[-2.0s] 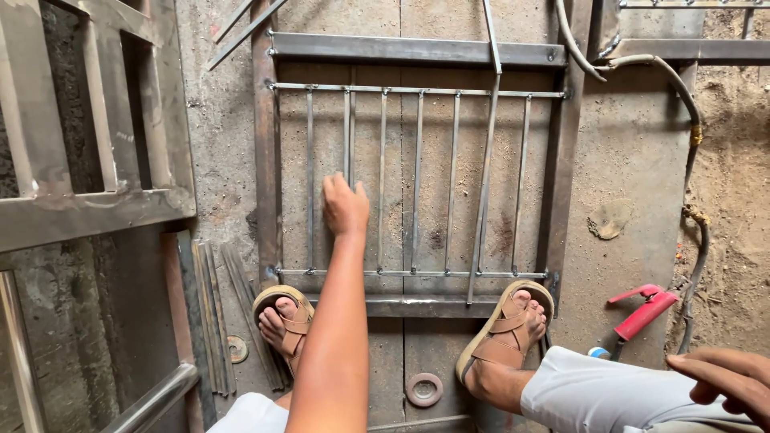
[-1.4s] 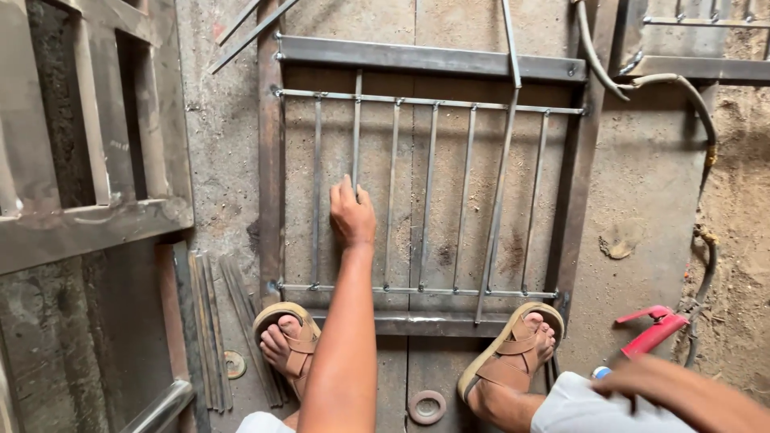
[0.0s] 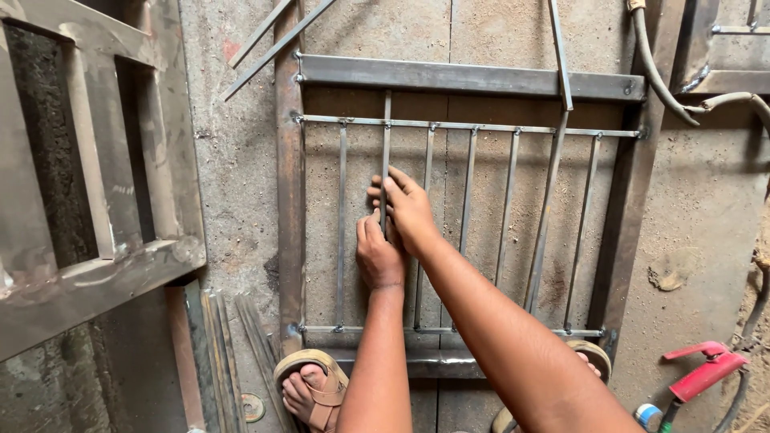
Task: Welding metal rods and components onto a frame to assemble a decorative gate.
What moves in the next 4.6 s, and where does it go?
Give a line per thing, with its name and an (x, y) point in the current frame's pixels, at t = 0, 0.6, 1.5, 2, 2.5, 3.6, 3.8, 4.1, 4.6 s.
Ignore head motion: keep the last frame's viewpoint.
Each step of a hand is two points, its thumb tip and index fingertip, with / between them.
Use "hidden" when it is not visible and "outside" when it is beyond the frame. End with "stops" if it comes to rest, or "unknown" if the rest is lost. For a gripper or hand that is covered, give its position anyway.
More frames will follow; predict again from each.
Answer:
red welding electrode holder: (706, 373) (706, 373) (706, 373) (706, 373) (706, 373) (744, 367) (769, 346) outside (454, 169)
right hand: (389, 178)/(385, 164) (395, 161)/(386, 156) (397, 157)/(386, 160) (382, 154)/(395, 156) (383, 153)/(401, 159) (717, 362)/(726, 356) unknown

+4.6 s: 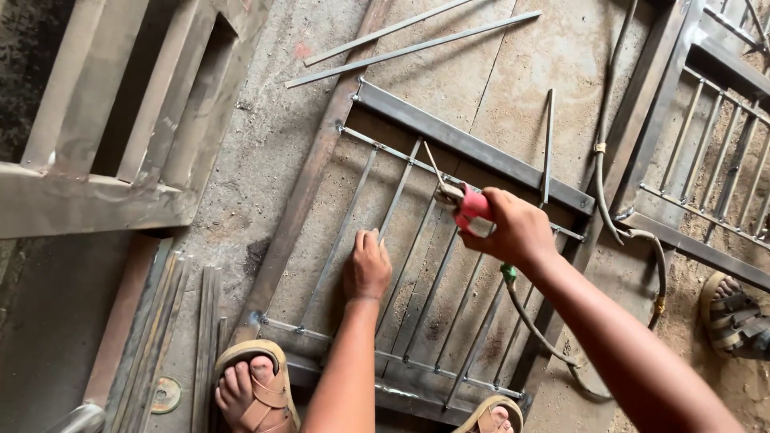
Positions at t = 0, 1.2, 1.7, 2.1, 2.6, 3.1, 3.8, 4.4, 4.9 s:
thin square steel rod: (379, 239) (380, 241) (376, 243) (377, 246) (378, 249) (375, 258) (375, 263) (386, 263) (406, 249)
red welding electrode holder: (473, 207) (458, 197) (454, 200) (451, 198) (453, 201) (448, 205) (449, 209) (600, 285) outside
left hand: (380, 240)/(376, 231) (381, 245)/(375, 234) (381, 249)/(376, 243) (379, 251)/(374, 242) (381, 257)/(374, 247) (379, 261)/(372, 252) (381, 265)/(373, 258) (386, 263)/(382, 255) (395, 260)/(394, 257)
right hand: (466, 231)/(483, 195) (449, 218)/(465, 185) (444, 218)/(461, 191) (441, 219)/(458, 191) (444, 225)/(463, 200) (441, 230)/(463, 207) (438, 232)/(456, 206) (574, 291)/(587, 278) outside

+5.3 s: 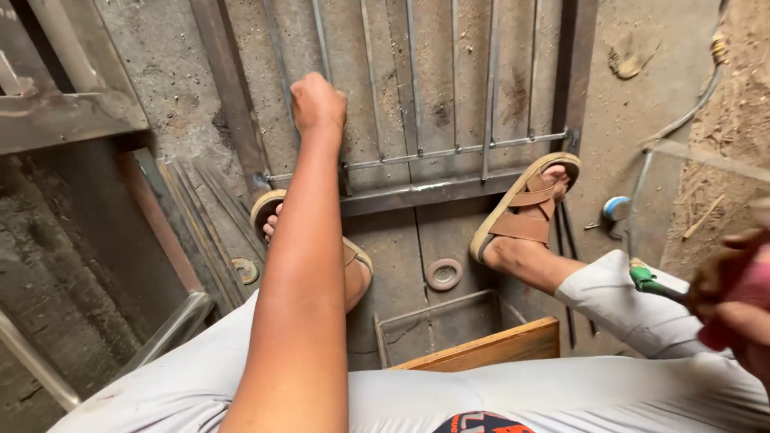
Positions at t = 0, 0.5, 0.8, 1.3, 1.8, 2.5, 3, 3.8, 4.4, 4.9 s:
red welding electrode holder: (744, 289) (461, 194) (405, 188) (392, 198) (392, 200) (393, 204) stops
right hand: (724, 306)/(728, 273) (447, 234)/(462, 164) (397, 226)/(406, 157) (389, 237)/(390, 169) (386, 239)/(387, 172) (387, 242)/(389, 178) (387, 240)/(389, 176) (388, 238)/(394, 172) (388, 242)/(389, 180) (384, 244)/(386, 181)

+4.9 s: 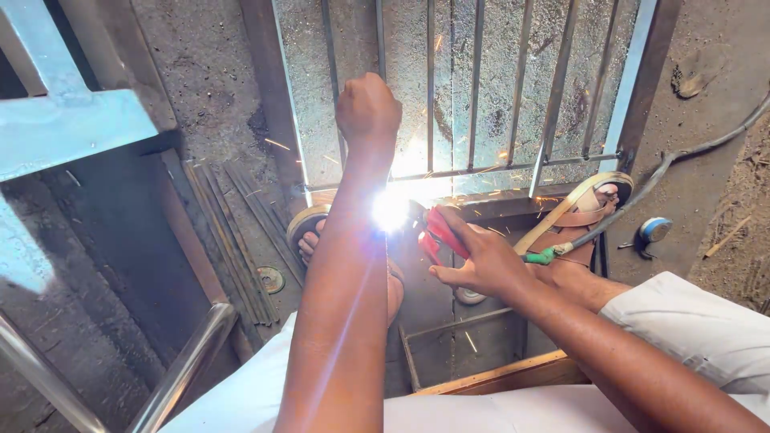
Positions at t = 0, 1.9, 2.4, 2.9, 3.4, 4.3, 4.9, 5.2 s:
thin square steel rod: (383, 72) (325, 17) (325, 17) (325, 17) (325, 17) (325, 17) hidden hidden
thin square steel rod: (559, 79) (559, 79) (555, 25) (586, 16) (680, 92) (764, 118) (707, 137) (700, 139)
red welding electrode holder: (443, 233) outside (661, 177) (692, 174) outside (758, 291) (767, 262) (749, 244)
left hand: (378, 97)/(378, 100) (354, 124)/(336, 134) (537, 66)/(505, 64) (546, 79)/(525, 77) (569, 136)/(558, 119) (747, 105)/(725, 125) (673, 133)/(664, 128) (666, 127)/(655, 126)
right hand: (434, 273)/(441, 204) outside (653, 186)/(679, 180) (682, 183)/(716, 171) (760, 258)/outside (751, 290)/(767, 282) outside (756, 236)/(764, 251)

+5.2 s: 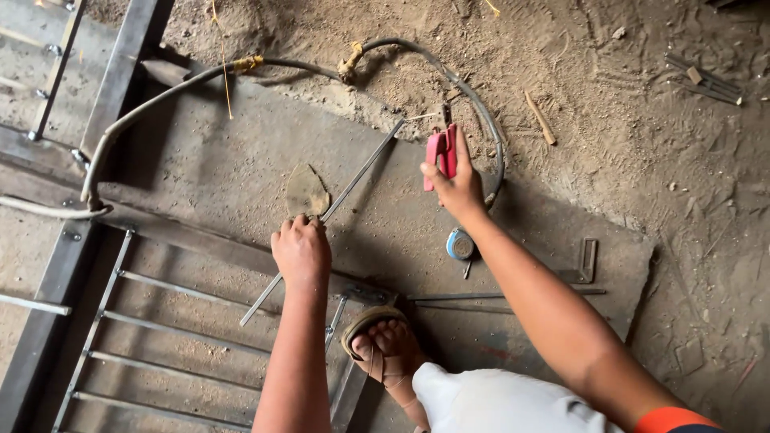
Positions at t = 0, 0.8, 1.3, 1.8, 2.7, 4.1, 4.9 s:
thin square steel rod: (322, 221) (324, 221) (323, 220) (325, 222) (330, 222) (334, 225) outside
red welding electrode holder: (442, 155) (436, 152) (437, 149) (440, 145) (450, 147) (461, 147) (390, 153)
left hand: (316, 228)/(316, 231) (313, 229)/(317, 230) (314, 229)/(318, 230) (321, 222)/(325, 231) (327, 221)/(329, 230) (332, 227)/(332, 231) (257, 431)/outside
right hand: (426, 167)/(461, 126) (416, 163)/(456, 122) (415, 161)/(456, 121) (423, 161)/(456, 117) (432, 157)/(469, 115) (445, 148)/(465, 119) (394, 166)/(406, 138)

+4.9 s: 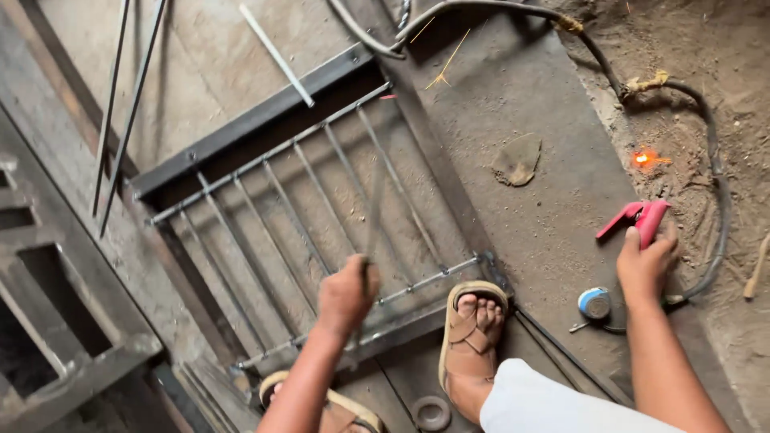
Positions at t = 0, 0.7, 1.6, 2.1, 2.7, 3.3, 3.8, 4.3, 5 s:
thin square steel rod: (369, 241) (307, 359) (344, 352) (351, 355) (342, 349) (344, 349) (346, 331) (358, 323) (354, 332)
red welding electrode holder: (645, 224) (578, 331) stops
left hand: (377, 269)/(369, 265) (299, 359)/(304, 352) (360, 347)/(356, 346) (367, 352)/(363, 342) (348, 348)/(348, 351) (344, 351)/(338, 358) (319, 361)/(308, 370) (316, 362)/(318, 367) (309, 372)/(311, 373)

